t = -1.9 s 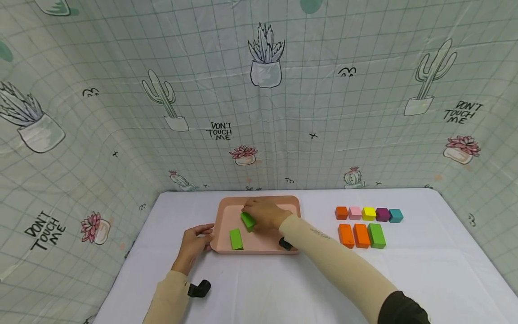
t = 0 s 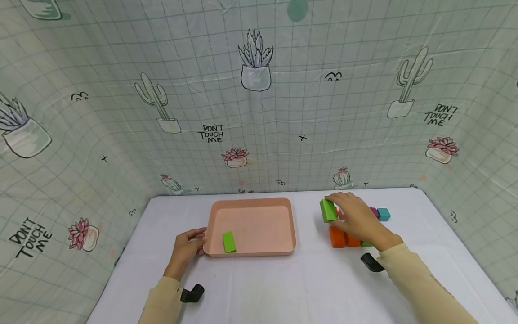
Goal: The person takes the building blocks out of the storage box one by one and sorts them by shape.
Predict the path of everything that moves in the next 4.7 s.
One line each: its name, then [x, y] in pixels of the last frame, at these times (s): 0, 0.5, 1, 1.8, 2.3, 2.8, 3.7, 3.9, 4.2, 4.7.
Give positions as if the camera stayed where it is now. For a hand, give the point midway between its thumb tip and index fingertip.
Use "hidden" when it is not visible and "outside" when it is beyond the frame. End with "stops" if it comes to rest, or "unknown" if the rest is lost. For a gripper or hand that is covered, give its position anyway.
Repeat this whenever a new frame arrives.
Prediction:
green rectangular block: [328, 211] [363, 220] [383, 227] [381, 235] stops
right hand: [329, 210] [362, 220] [381, 227] [380, 234] [378, 233] [367, 219] [298, 211] [285, 213] [268, 219] [250, 228]

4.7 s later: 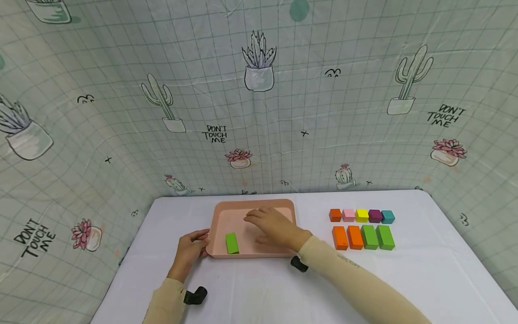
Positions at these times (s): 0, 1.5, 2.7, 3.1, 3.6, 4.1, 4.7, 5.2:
green rectangular block: [232, 243] [231, 243] [265, 221] [285, 214] [307, 211] [340, 213] [370, 221] [395, 226]
right hand: [253, 229] [235, 240] [267, 221] [287, 213] [309, 211] [341, 213] [370, 222] [396, 226]

